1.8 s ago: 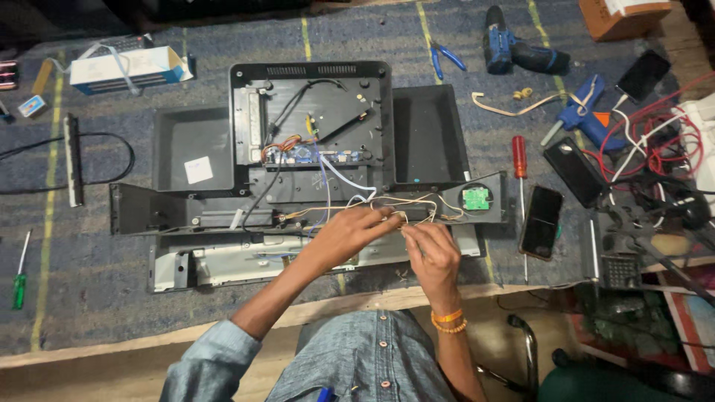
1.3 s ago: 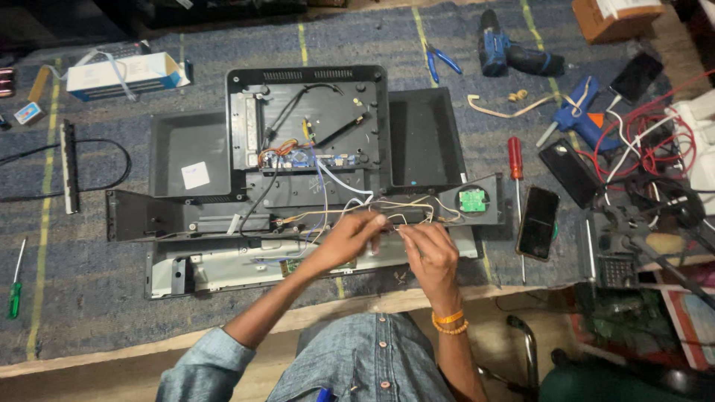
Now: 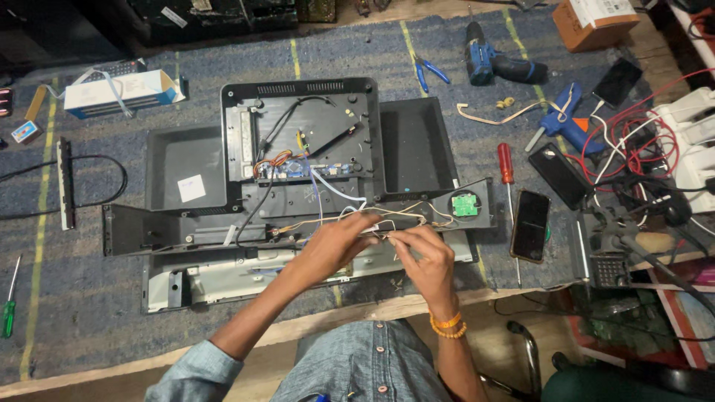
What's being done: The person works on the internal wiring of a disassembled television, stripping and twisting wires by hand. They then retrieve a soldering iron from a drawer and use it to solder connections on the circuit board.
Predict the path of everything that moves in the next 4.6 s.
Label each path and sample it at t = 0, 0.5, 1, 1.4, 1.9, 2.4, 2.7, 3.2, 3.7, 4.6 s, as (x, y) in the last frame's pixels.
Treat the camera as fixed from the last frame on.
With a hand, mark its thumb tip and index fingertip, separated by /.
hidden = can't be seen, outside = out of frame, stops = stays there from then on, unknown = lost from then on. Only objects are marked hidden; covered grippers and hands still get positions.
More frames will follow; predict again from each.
left hand: (369, 245)/(372, 221) (370, 235)/(375, 216) (377, 232)/(379, 241) (372, 250)/(385, 232) (379, 243)/(378, 227) (383, 237)/(381, 243) (377, 236)/(374, 233) (360, 241)/(366, 248) (369, 237)/(368, 230) (364, 244)/(377, 225)
right hand: (396, 239)/(395, 230) (394, 238)/(394, 230) (394, 241)/(394, 232) (398, 241)/(397, 232) (401, 241)/(402, 231) (397, 243)/(395, 236) (441, 228)/(436, 221) (452, 230)/(447, 226) (426, 237)/(440, 216) (391, 240)/(390, 231)

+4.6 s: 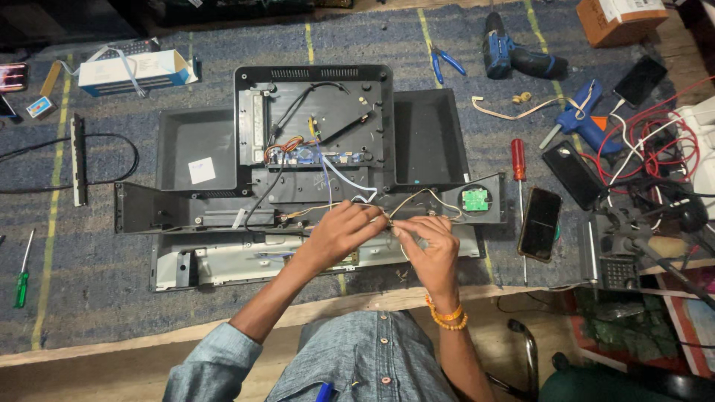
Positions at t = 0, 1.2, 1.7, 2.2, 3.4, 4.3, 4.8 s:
left hand: (371, 235)/(384, 216) (379, 242)/(384, 229) (383, 220)/(388, 220) (404, 229)/(403, 222) (392, 225)/(394, 219) (388, 219)/(395, 216) (388, 221)/(388, 220)
right hand: (398, 232)/(398, 223) (392, 238)/(394, 230) (397, 229)/(399, 221) (409, 222)/(409, 215) (406, 221)/(406, 219) (400, 224)/(401, 214) (396, 228)/(403, 214)

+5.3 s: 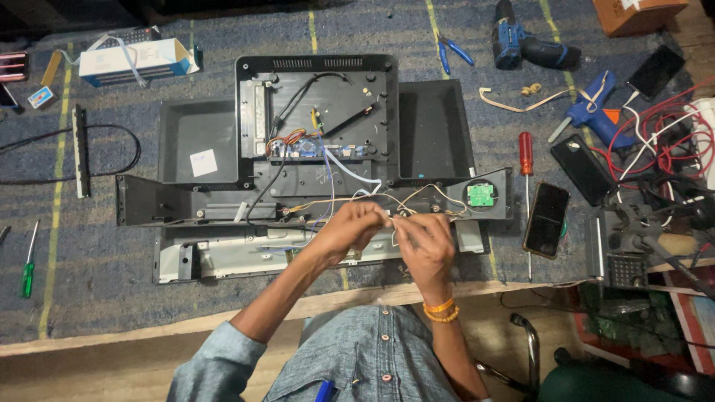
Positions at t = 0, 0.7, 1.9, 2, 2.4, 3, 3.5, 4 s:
left hand: (386, 219)/(390, 226) (381, 218)/(391, 216) (382, 219)/(381, 226) (384, 224)/(382, 214) (379, 231)/(392, 215) (376, 235)/(390, 219) (389, 229)/(385, 214) (388, 221)/(384, 231)

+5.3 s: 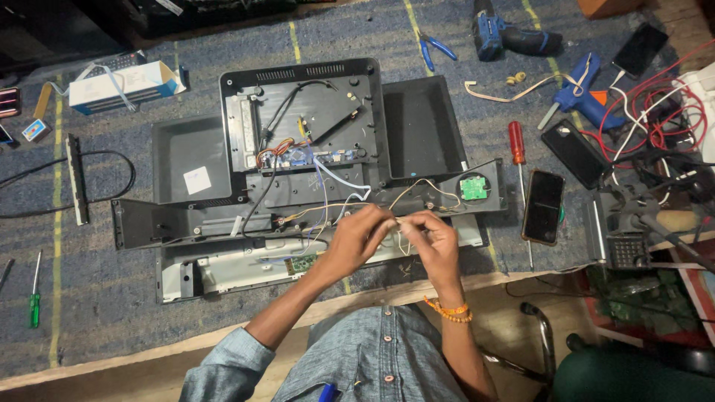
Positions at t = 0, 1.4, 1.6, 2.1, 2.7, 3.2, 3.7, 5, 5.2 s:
thin cream-coloured wires: (398, 221) (384, 219) (384, 219) (382, 208) (371, 207) (392, 220) (397, 223) (371, 206) (367, 218)
left hand: (391, 226)/(391, 219) (346, 227)/(349, 234) (337, 226)/(343, 226) (329, 198)/(334, 204) (338, 187)/(344, 193) (341, 210)/(345, 216) (351, 223)/(354, 232) (367, 209)/(370, 199) (365, 218)/(369, 214)
right hand: (410, 223)/(402, 221) (413, 220)/(414, 216) (420, 217)/(419, 214) (422, 214)/(419, 212) (384, 219)/(383, 217) (437, 214)/(432, 214) (459, 212)/(457, 210) (371, 225)/(372, 209) (370, 239)/(368, 223)

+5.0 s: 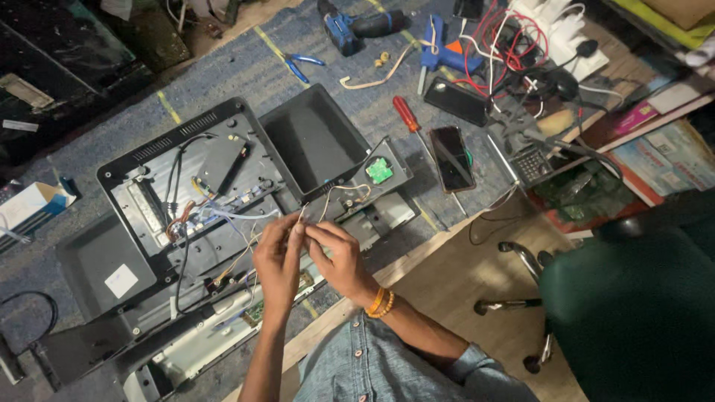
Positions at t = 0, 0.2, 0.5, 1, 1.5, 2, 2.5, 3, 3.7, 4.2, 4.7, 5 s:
thin cream-coloured wires: (303, 222) (306, 234) (296, 247) (310, 253) (307, 257) (308, 254) (302, 244) (307, 240) (322, 250) (331, 246) (313, 247) (301, 254)
black smartphone with gold-edged case: (451, 159) (451, 159) (451, 159) (451, 159) (459, 146) (498, 66) (500, 57) (484, 75) stops
left hand: (300, 227)/(300, 217) (305, 236)/(308, 229) (293, 253)/(296, 250) (312, 277)/(314, 276) (300, 283)/(303, 281) (303, 276)/(304, 272) (294, 269)/(294, 267) (297, 247)/(302, 249) (321, 260)/(320, 254) (328, 257)/(325, 252) (315, 262)/(314, 261) (303, 269)/(304, 269)
right hand: (312, 240)/(305, 225) (317, 252)/(308, 239) (316, 274)/(309, 261) (447, 177)/(453, 170) (452, 173)/(480, 150) (474, 67)/(514, 68) (471, 66)/(507, 49) (346, 191)/(338, 181) (336, 246)/(329, 240) (346, 247)/(345, 242) (357, 235)/(354, 228) (396, 215)/(394, 212)

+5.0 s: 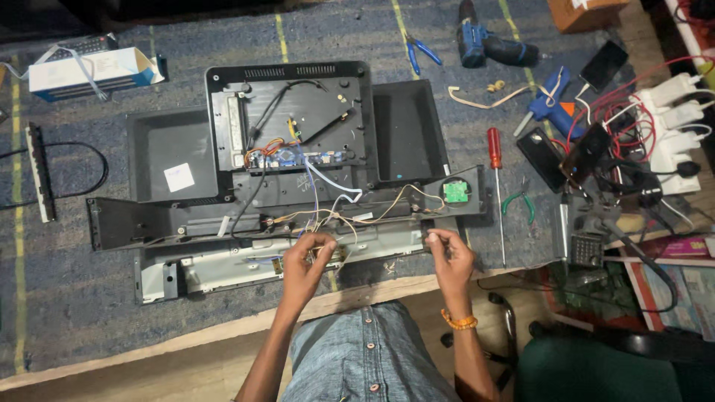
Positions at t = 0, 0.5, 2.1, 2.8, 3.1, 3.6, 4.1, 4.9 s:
thin cream-coloured wires: (336, 230) (349, 228) (353, 179) (342, 165) (359, 201) (318, 232) (324, 241) (338, 236)
left hand: (332, 244)/(331, 244) (350, 244)/(349, 242) (360, 207)/(362, 201) (344, 182)/(343, 176) (350, 219)/(349, 215) (293, 242)/(295, 243) (315, 263)/(317, 260) (316, 271)/(313, 264)
right hand: (433, 236)/(431, 232) (382, 245)/(382, 240) unknown

